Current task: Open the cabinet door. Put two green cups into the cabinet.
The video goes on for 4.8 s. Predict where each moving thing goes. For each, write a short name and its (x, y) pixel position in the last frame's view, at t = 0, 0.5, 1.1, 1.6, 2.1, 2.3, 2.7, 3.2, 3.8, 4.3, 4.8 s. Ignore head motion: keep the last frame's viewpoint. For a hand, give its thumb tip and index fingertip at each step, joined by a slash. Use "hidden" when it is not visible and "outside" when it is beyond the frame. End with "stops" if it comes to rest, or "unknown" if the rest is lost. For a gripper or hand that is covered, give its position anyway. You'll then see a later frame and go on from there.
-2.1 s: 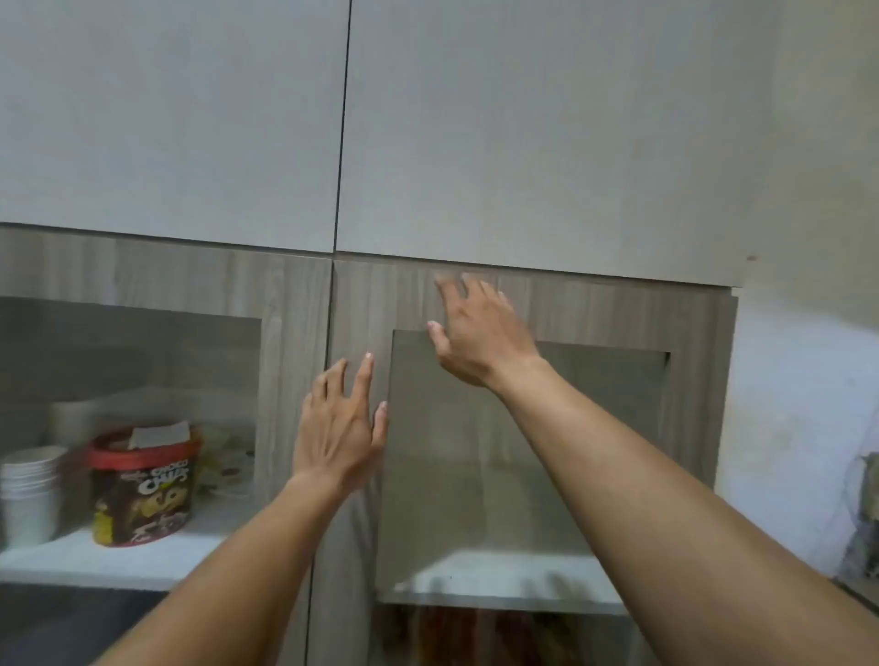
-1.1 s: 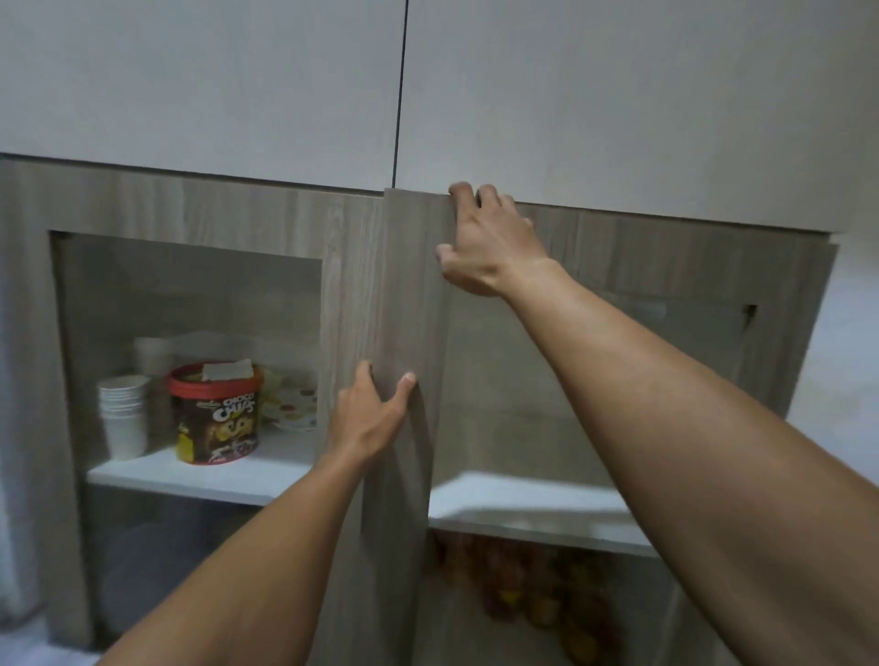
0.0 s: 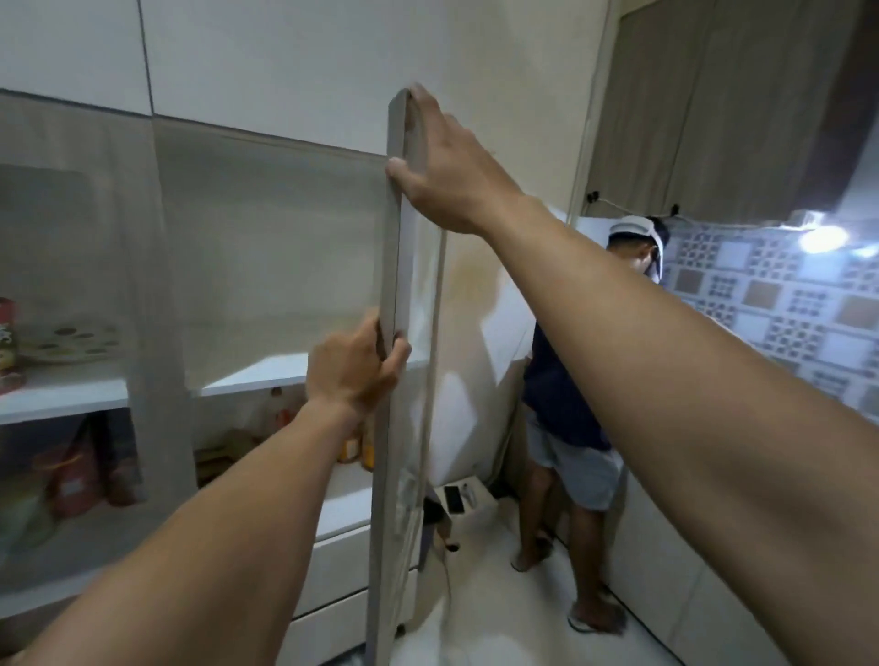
glass-panel cabinet door: (408, 405) (513, 420) (561, 377) (574, 367) (598, 350) stops
left hand: (400, 334)/(377, 341) (594, 355)/(549, 329) (698, 351)/(650, 286) (709, 349)/(690, 288) (718, 338)/(697, 289) (672, 311)/(651, 277) (473, 306)/(459, 275) (217, 307)/(188, 273) outside outside outside
right hand: (391, 160)/(415, 84) (605, 197)/(612, 130) (720, 232)/(730, 167) (731, 250)/(733, 198) (737, 247)/(741, 202) (696, 229)/(691, 187) (515, 263)/(513, 230) (262, 283)/(262, 253) outside outside outside

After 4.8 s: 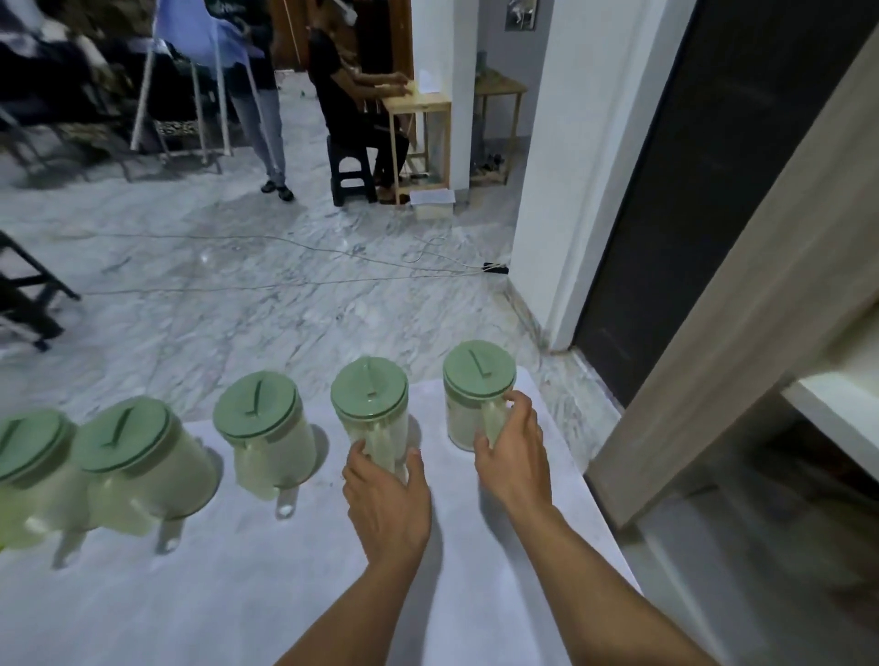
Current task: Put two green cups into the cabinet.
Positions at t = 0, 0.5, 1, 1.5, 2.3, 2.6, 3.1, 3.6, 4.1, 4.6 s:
green lidded cup: (478, 394) (479, 395) (512, 406) outside hidden hidden hidden hidden hidden hidden
green lidded cup: (372, 411) (378, 403) (382, 383) (394, 481) hidden hidden hidden hidden hidden hidden
left hand: (413, 452)/(367, 447) (402, 425)/(396, 431) (397, 411)/(393, 424) (372, 568)/(385, 574) unknown
right hand: (481, 435)/(505, 398) (473, 417)/(474, 415) (504, 426)/(505, 432) outside unknown

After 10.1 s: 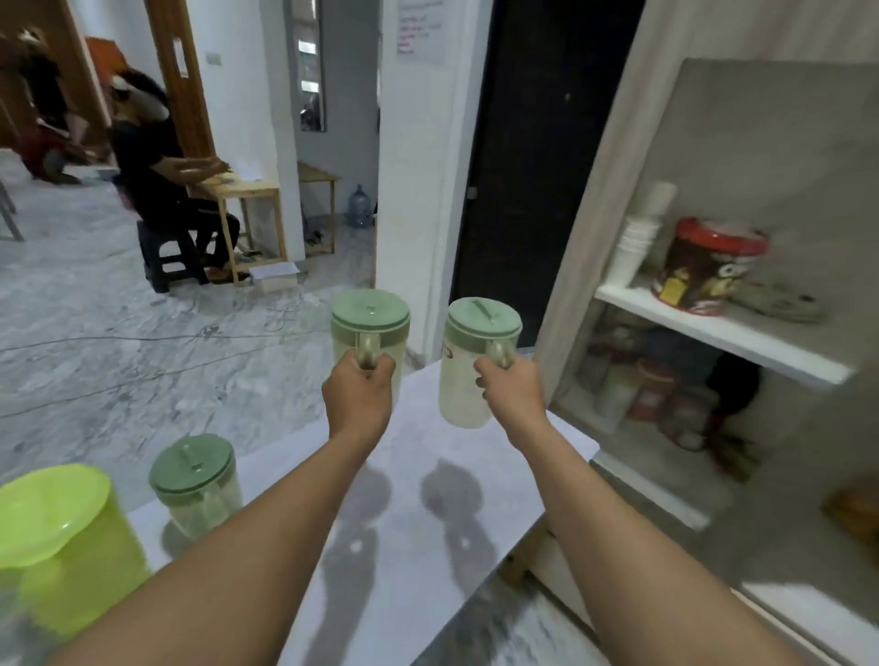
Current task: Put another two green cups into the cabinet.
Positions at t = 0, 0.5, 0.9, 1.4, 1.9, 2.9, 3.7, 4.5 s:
green lidded cup: (478, 360) outside outside hidden outside outside outside outside
green lidded cup: (369, 350) (640, 359) outside outside outside outside outside outside
left hand: (380, 358)/(379, 376) (653, 362)/(645, 389) outside outside outside outside outside outside
right hand: (482, 366)/(481, 374) outside outside unknown

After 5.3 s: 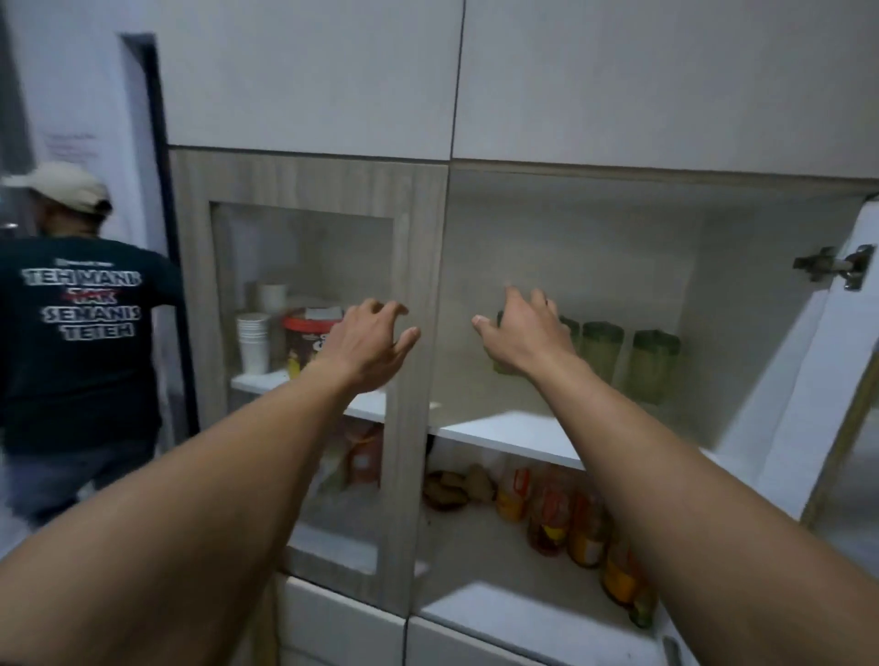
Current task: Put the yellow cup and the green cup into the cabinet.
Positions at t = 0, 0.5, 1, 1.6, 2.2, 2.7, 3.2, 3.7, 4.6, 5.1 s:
green lidded cup: hidden outside outside outside outside outside outside outside (371, 461) (581, 444)
large yellow lidded cup: hidden hidden hidden hidden outside hidden hidden outside (195, 433) (431, 407)
left hand: (418, 327)/(402, 309) outside outside unknown
right hand: (477, 312)/(511, 286) (76, 360)/(146, 322) outside outside outside outside outside outside (390, 433)/(384, 446) (589, 425)/(583, 431)

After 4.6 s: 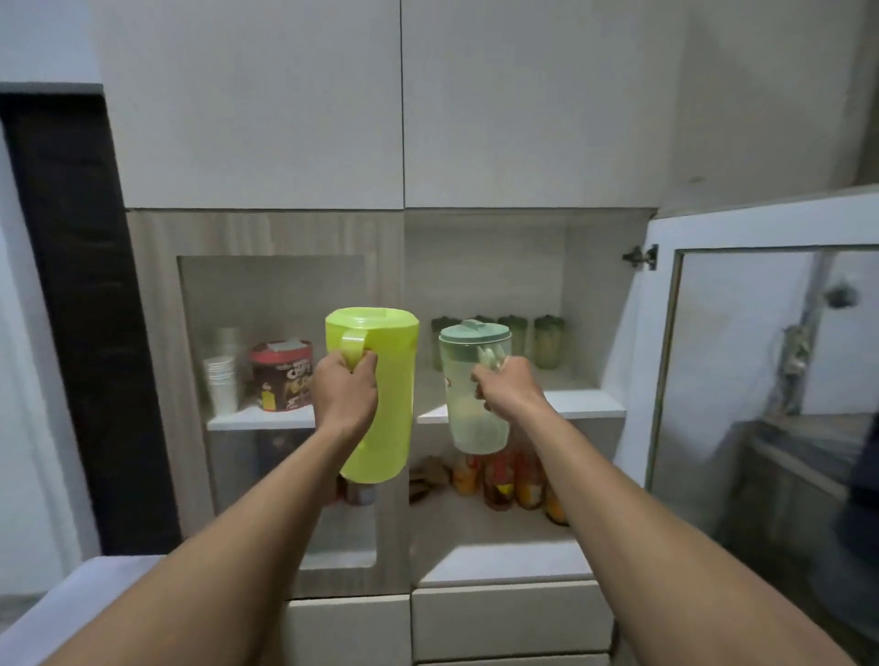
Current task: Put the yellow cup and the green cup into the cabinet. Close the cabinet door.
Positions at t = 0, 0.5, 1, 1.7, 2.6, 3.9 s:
green lidded cup: (477, 386) (564, 368) (539, 329) (531, 338) (522, 335) (526, 292)
large yellow lidded cup: (372, 393) (484, 362) (486, 323) (495, 331) (489, 327) (499, 298)
left hand: (367, 349)/(372, 376) (469, 331)/(470, 356) (476, 310)/(478, 328) (486, 326)/(490, 338) (488, 318)/(470, 327) (650, 293)/(645, 276)
right hand: (476, 374)/(474, 382) (562, 360)/(559, 366) (540, 331)/(536, 334) (528, 341)/(527, 345) (508, 342)/(517, 348) (695, 291)/(708, 269)

